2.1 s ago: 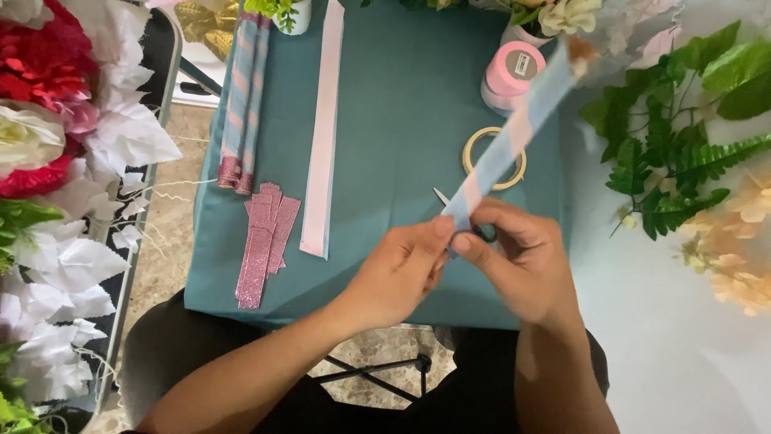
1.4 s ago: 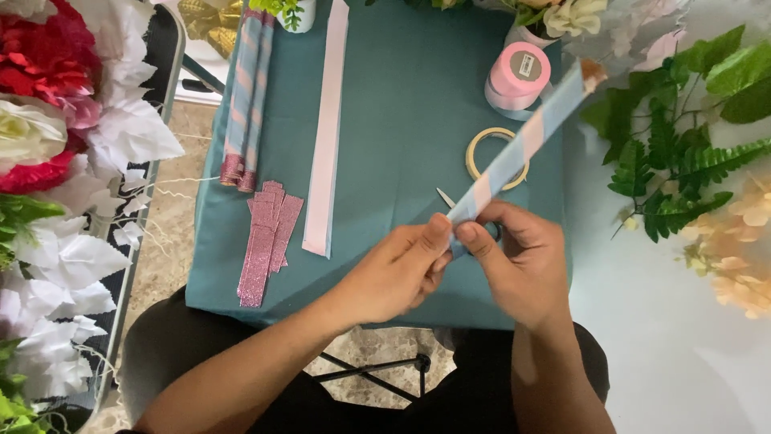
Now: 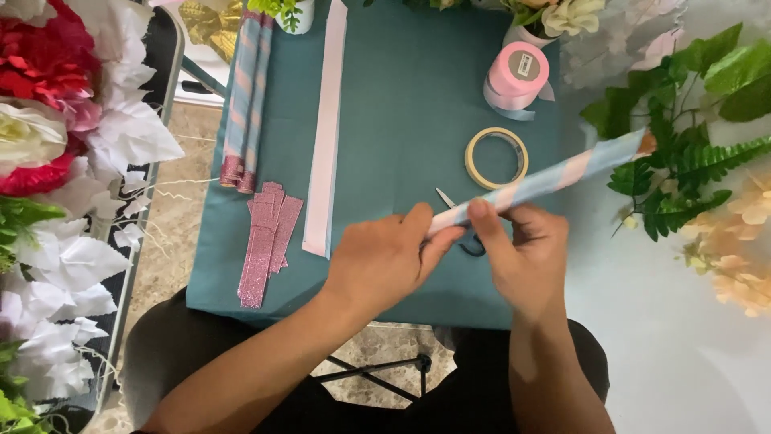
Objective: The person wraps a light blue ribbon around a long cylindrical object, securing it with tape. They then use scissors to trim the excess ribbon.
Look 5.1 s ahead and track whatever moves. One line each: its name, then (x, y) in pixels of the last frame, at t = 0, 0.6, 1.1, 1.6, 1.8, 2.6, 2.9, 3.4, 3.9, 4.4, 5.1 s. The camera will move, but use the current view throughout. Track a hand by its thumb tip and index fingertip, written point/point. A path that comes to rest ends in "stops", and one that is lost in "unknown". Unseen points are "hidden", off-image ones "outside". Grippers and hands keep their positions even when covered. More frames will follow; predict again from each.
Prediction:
tube wrapped in blue and pink ribbon: (530, 187) (520, 144) (530, 151) (523, 148) (522, 148) (535, 163) (532, 151) (539, 144) (526, 134) (516, 126) (513, 119)
left hand: (451, 233)/(413, 243) (439, 206)/(429, 258) (448, 212)/(421, 261) (433, 206)/(432, 265) (438, 209)/(434, 270) (457, 220)/(434, 267) (452, 215)/(437, 268) (454, 204)/(449, 263) (444, 211)/(438, 274) (435, 208)/(441, 263) (435, 216)/(439, 262)
right hand: (473, 205)/(470, 230) (456, 215)/(456, 216) (459, 225)/(463, 218) (460, 216)/(460, 216) (456, 218)/(453, 211) (470, 216)/(465, 220) (466, 218)/(461, 218) (475, 209)/(464, 213) (455, 225)/(452, 221) (451, 227)/(444, 224) (452, 227)/(449, 218)

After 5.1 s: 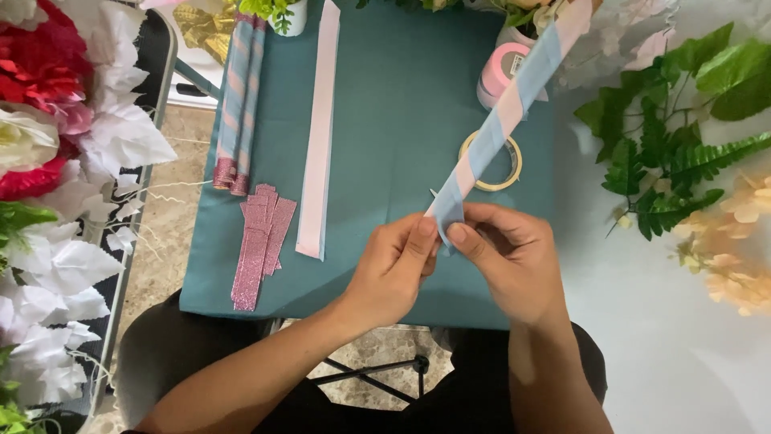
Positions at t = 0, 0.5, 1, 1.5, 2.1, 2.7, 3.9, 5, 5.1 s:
tube wrapped in blue and pink ribbon: (502, 119) (514, 126) (532, 148) (525, 146) (527, 140) (531, 160) (520, 147) (550, 158) (556, 174)
left hand: (426, 217)/(431, 263) (430, 217)/(430, 277) (449, 226)/(420, 270) (436, 220)/(429, 277) (446, 221)/(422, 280) (449, 225)/(420, 276) (441, 207)/(431, 276) (450, 233)/(425, 260) (456, 239)/(424, 255)
right hand: (444, 228)/(441, 219) (442, 238)/(448, 239) (465, 231)/(457, 219) (457, 222)/(453, 221) (450, 234)/(454, 231) (458, 229)/(455, 222) (453, 236)/(448, 231) (461, 229)/(453, 229) (469, 222)/(462, 229)

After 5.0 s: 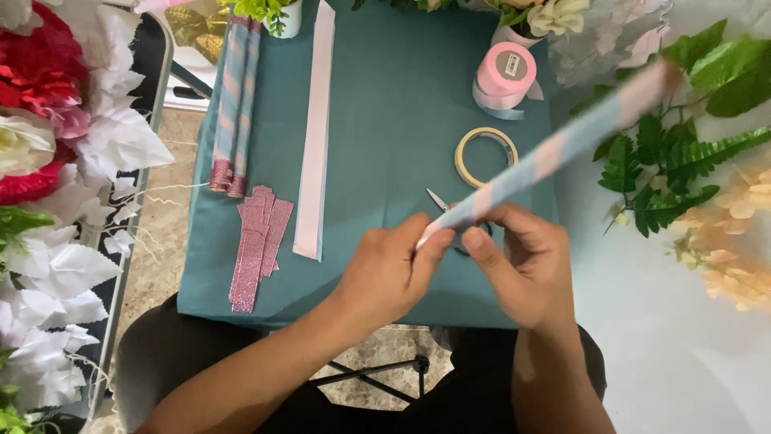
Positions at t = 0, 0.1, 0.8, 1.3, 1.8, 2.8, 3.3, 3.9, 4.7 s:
tube wrapped in blue and pink ribbon: (545, 157) (551, 172) (530, 137) (503, 122) (489, 112) (497, 117) (529, 148) (531, 141) (517, 132)
left hand: (446, 232)/(422, 259) (452, 238)/(421, 254) (431, 212)/(426, 272) (425, 205)/(427, 260) (410, 198)/(419, 257) (430, 210)/(426, 262) (429, 220)/(433, 274) (446, 229)/(444, 262) (426, 218)/(439, 276)
right hand: (457, 228)/(450, 228) (465, 222)/(458, 228) (445, 230)/(452, 230) (448, 227)/(448, 219) (442, 233)/(441, 247) (450, 243)/(458, 212) (447, 230)/(449, 215) (453, 221)/(461, 213) (444, 228)/(451, 210)

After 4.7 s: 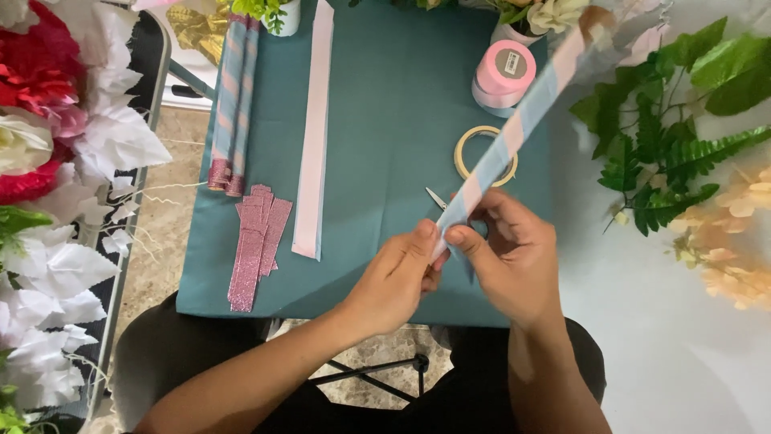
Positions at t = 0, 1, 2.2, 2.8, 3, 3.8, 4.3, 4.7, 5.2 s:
tube wrapped in blue and pink ribbon: (516, 130) (498, 117) (488, 123) (489, 118) (481, 115) (504, 118) (548, 134) (526, 136) (556, 126)
left hand: (424, 217)/(438, 275) (424, 220)/(443, 267) (410, 218)/(439, 273) (423, 228)/(436, 263) (423, 223)/(439, 258) (424, 225)/(440, 269) (445, 236)/(439, 273) (425, 222)/(442, 278) (437, 223)/(449, 261)
right hand: (443, 227)/(450, 209) (438, 217)/(438, 216) (437, 233)/(439, 228) (433, 231)/(448, 229) (439, 227)/(449, 237) (433, 239)/(446, 245) (448, 232)/(450, 217) (443, 239)/(444, 224) (457, 232)/(460, 216)

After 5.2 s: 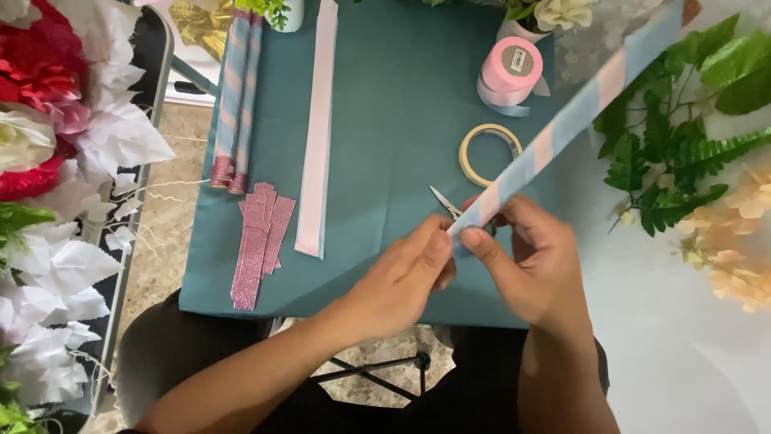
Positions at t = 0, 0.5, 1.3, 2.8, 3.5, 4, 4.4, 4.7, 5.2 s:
tube wrapped in blue and pink ribbon: (565, 124) (539, 117) (527, 115) (517, 122) (549, 114) (537, 130) (511, 136) (515, 131) (523, 132)
left hand: (442, 223)/(454, 260) (432, 225)/(443, 278) (439, 216)/(436, 276) (421, 213)/(444, 275) (456, 242)/(445, 263) (463, 254)/(456, 292) (458, 259)/(452, 304) (464, 263)/(444, 305) (461, 263)/(453, 311)
right hand: (462, 231)/(466, 215) (448, 230)/(452, 207) (465, 225)/(452, 213) (450, 230)/(442, 225) (469, 222)/(466, 228) (466, 246)/(456, 244) (469, 247)/(456, 254) (466, 253)/(453, 252) (491, 244)/(476, 253)

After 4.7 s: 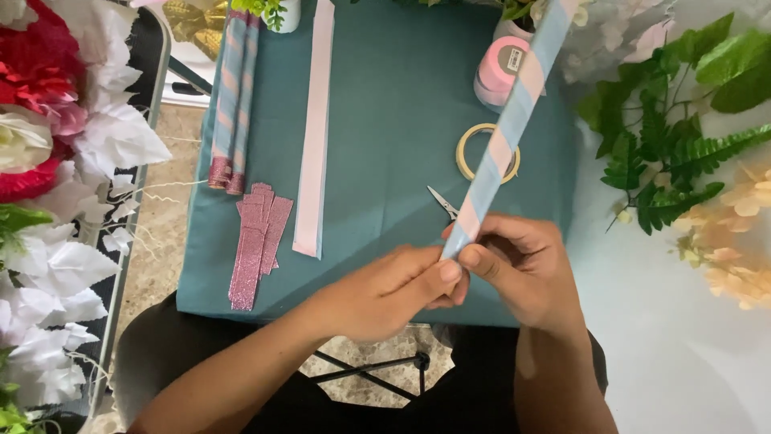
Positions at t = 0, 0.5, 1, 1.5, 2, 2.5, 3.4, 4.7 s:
tube wrapped in blue and pink ribbon: (508, 130) (517, 131) (512, 131) (529, 128) (532, 125) (568, 139) (568, 150) (565, 150)
left hand: (459, 262)/(440, 304) (457, 262)/(449, 310) (456, 257)/(452, 309) (459, 258)/(455, 310) (454, 248)/(444, 287) (472, 282)/(476, 297) (471, 290)/(444, 290) (464, 283)/(436, 285)
right hand: (462, 251)/(449, 251) (486, 243)/(472, 252) (464, 247)/(454, 250) (469, 251)/(451, 256) (458, 248)/(456, 270) (500, 242)/(476, 274) (512, 223)/(481, 234) (504, 228)/(471, 233)

